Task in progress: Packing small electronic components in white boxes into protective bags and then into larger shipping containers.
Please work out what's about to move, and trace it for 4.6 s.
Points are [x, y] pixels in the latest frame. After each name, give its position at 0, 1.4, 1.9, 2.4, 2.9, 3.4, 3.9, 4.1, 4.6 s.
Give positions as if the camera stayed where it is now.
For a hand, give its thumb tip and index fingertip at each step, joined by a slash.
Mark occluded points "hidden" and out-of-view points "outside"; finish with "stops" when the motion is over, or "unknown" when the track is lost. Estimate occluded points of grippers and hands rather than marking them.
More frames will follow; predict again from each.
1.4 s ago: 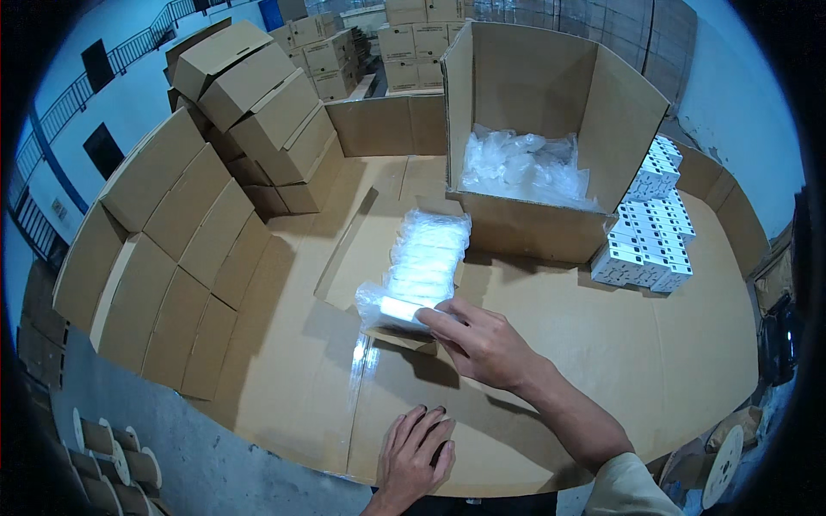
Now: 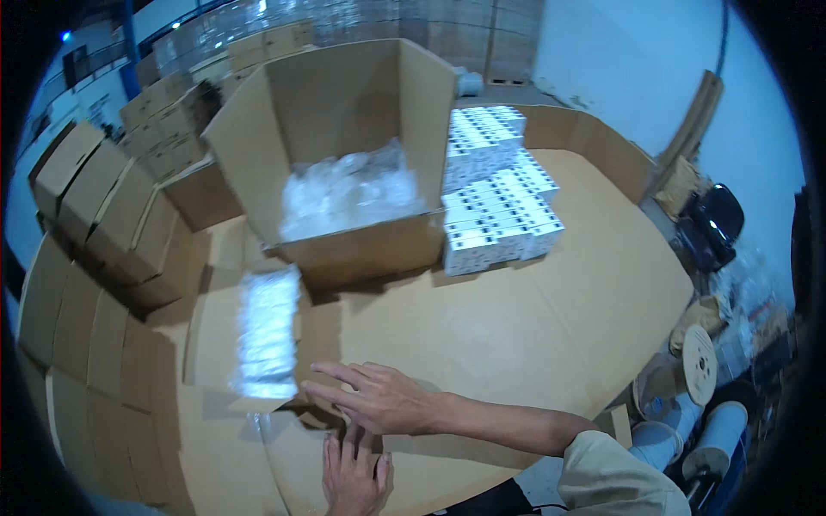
small white box with red logo: hidden [486, 159] [486, 189] [477, 234] [399, 343] [393, 320] [397, 331] stops
left hand: [383, 453]/[373, 429] [394, 346]/[389, 321] [393, 353]/[389, 327] [390, 357]/[385, 332] [360, 338]/[366, 334] [371, 339]/[360, 315] [377, 350]/[369, 330] [377, 350]/[367, 329] [357, 323]/[355, 296]
right hand: [346, 407]/[307, 382] [493, 172]/[492, 147] [503, 190]/[498, 173] [495, 240]/[492, 222] [420, 347]/[413, 328] [422, 336]/[426, 313] [426, 338]/[425, 312] [425, 341]/[423, 312] [444, 340]/[433, 311]

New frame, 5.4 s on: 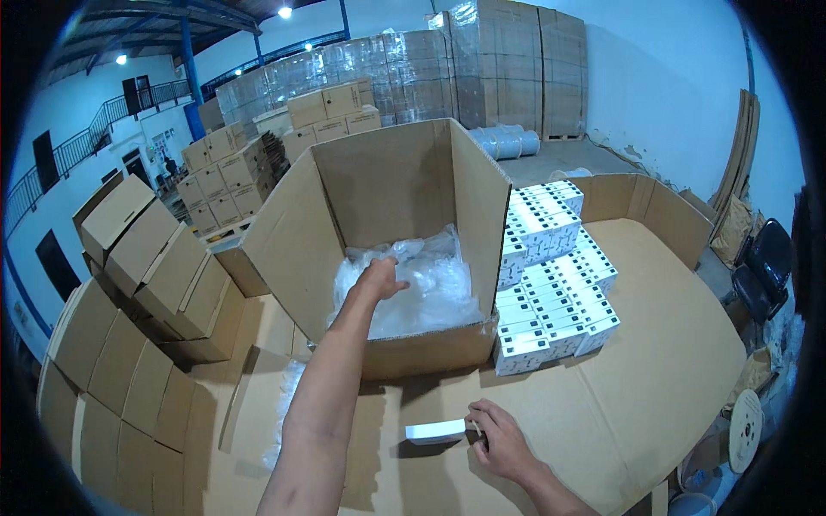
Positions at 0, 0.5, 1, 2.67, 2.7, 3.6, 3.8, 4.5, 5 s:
clear plastic bag: hidden hidden hidden [401, 268] [401, 266] [373, 202] [369, 203] [437, 458] [434, 464]
left hand: [403, 283]/[392, 267] [394, 265]/[389, 265] [408, 301]/[409, 268] [414, 267]/[411, 262] [412, 264]/[409, 261] [357, 181]/[366, 187] [348, 176]/[363, 188] [407, 436]/[413, 441] [390, 436]/[391, 446]
right hand: [481, 441]/[471, 420] [479, 442]/[469, 421] [481, 443]/[470, 423] [480, 442]/[471, 422] [479, 442]/[470, 422] [480, 439]/[471, 421] [483, 432]/[476, 416] [445, 459]/[450, 445] [456, 458]/[464, 447]

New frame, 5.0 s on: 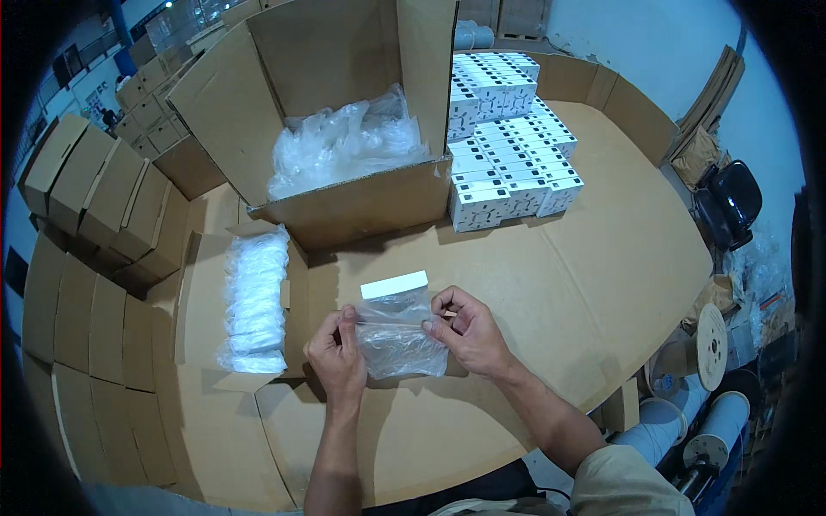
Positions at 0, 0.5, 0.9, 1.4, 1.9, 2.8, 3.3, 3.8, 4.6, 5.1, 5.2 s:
clear plastic bag: [400, 338] [408, 342] [389, 324] [408, 308] [447, 300] [418, 323] [420, 324] [420, 336] [418, 343] stops
left hand: [347, 308]/[351, 323] [377, 320]/[373, 333] [328, 302]/[345, 311] [389, 329]/[378, 324] [398, 331]/[383, 339] [401, 318]/[389, 318] [365, 309]/[368, 317] [366, 315]/[376, 327] [421, 344]/[386, 313] stops
right hand: [423, 327]/[430, 314] [446, 303]/[443, 301] [413, 330]/[434, 336] [444, 302]/[450, 317] [492, 275]/[474, 284] [458, 300]/[455, 309] [466, 293]/[462, 306] [456, 290]/[446, 297] [447, 305]/[456, 285] [436, 318]/[440, 300] [437, 318]/[440, 299]

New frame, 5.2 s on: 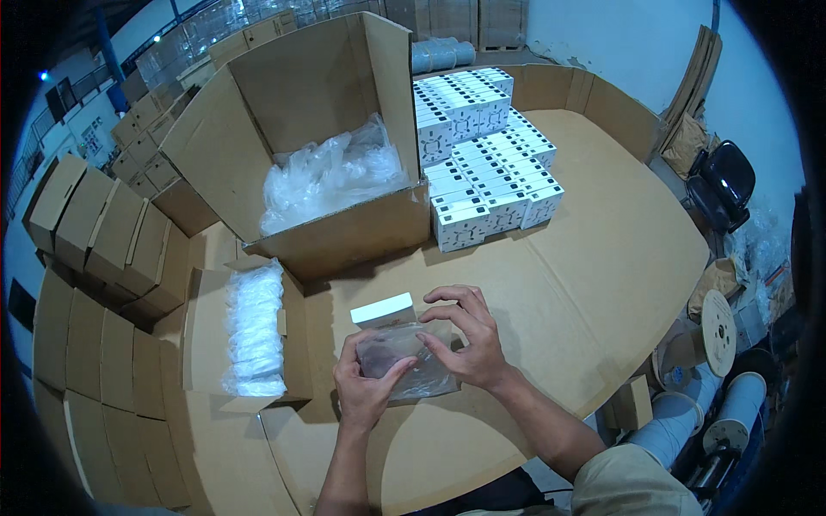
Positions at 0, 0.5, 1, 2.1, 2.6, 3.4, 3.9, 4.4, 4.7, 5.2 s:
small white box with red logo: [382, 312] [382, 312] [382, 312] [382, 312] [382, 312] [382, 312] [385, 309] [411, 258] [401, 272] [394, 302]
clear plastic bag: [408, 361] [407, 362] [406, 362] [400, 364] [406, 366] [395, 352] [393, 345] [393, 344] [395, 347] [398, 350]
left hand: [415, 361]/[380, 335] [415, 361]/[378, 336] [414, 361]/[379, 336] [414, 360]/[383, 337] [423, 382]/[405, 348] [408, 374]/[387, 351] [403, 366]/[382, 346] [404, 364]/[382, 339] stops
right hand: [426, 336]/[427, 318] [426, 337]/[430, 323] [430, 336]/[431, 325] [425, 346]/[419, 332] [410, 368]/[400, 355] [435, 295]/[420, 274] [411, 307]/[399, 280] [438, 273]/[450, 255] [433, 278]/[444, 264] [427, 290]/[433, 277]

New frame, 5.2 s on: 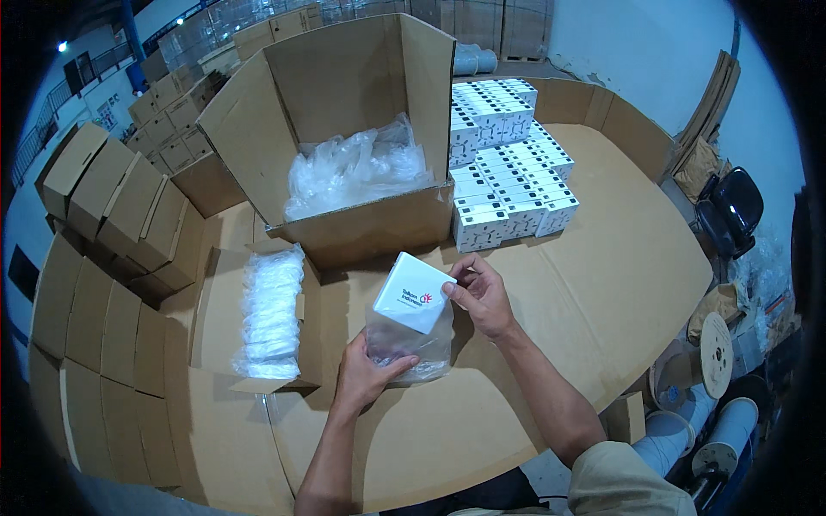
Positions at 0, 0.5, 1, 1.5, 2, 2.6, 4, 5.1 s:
small white box with red logo: [414, 294] [415, 315] [408, 311] [403, 308] [413, 329] [407, 311] [411, 317] [416, 313]
clear plastic bag: [410, 343] [412, 340] [408, 328] [403, 319] [407, 322] [403, 309] [405, 317] [413, 316]
left hand: [417, 359]/[396, 332] [417, 353]/[396, 326] [398, 317]/[391, 312] [389, 312]/[381, 303] [379, 309]/[387, 307] [394, 314]/[384, 294] [388, 313]/[366, 302] [410, 331]/[412, 317]
right hand: [444, 287]/[451, 275] [437, 290]/[440, 286] [438, 282]/[437, 272] [426, 297]/[422, 287] [430, 294]/[425, 289] [424, 307]/[418, 287] [432, 329]/[420, 315] [429, 324]/[419, 301]

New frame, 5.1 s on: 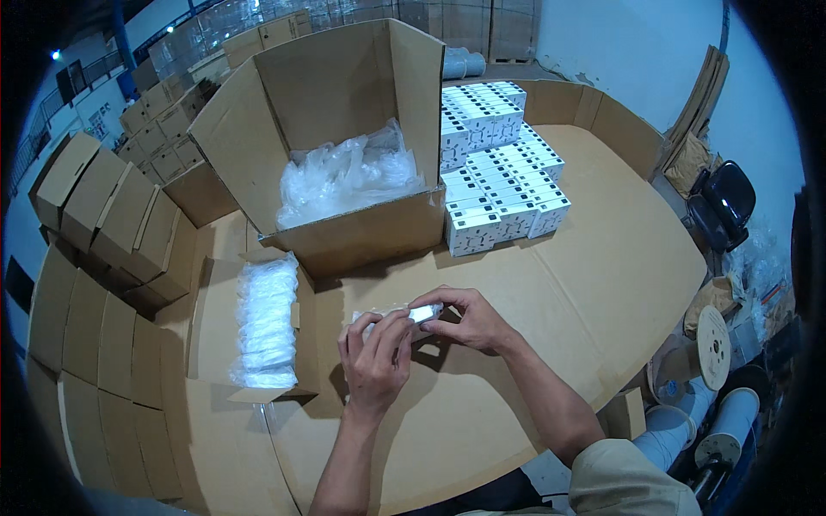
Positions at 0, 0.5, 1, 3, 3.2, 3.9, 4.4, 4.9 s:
small white box with red logo: [412, 319] [406, 323] [403, 324] [270, 355] [270, 355] [268, 364] [276, 368] [279, 373]
clear plastic bag: [408, 321] [404, 325] [401, 326] [263, 358] [264, 359] [262, 366] [270, 369] [276, 371]
left hand: [406, 337]/[407, 323] [396, 334]/[387, 316] [401, 332]/[392, 318] [370, 472]/[362, 457] [370, 472]/[361, 457] [374, 471]/[364, 455] [376, 471]/[361, 451] [325, 363]/[249, 380]
right hand: [425, 328]/[413, 306] [425, 328]/[415, 306] [423, 325]/[413, 306] [307, 369]/[275, 353] [305, 369]/[266, 354] [304, 411]/[258, 359] [315, 406]/[266, 363] [393, 384]/[347, 330]

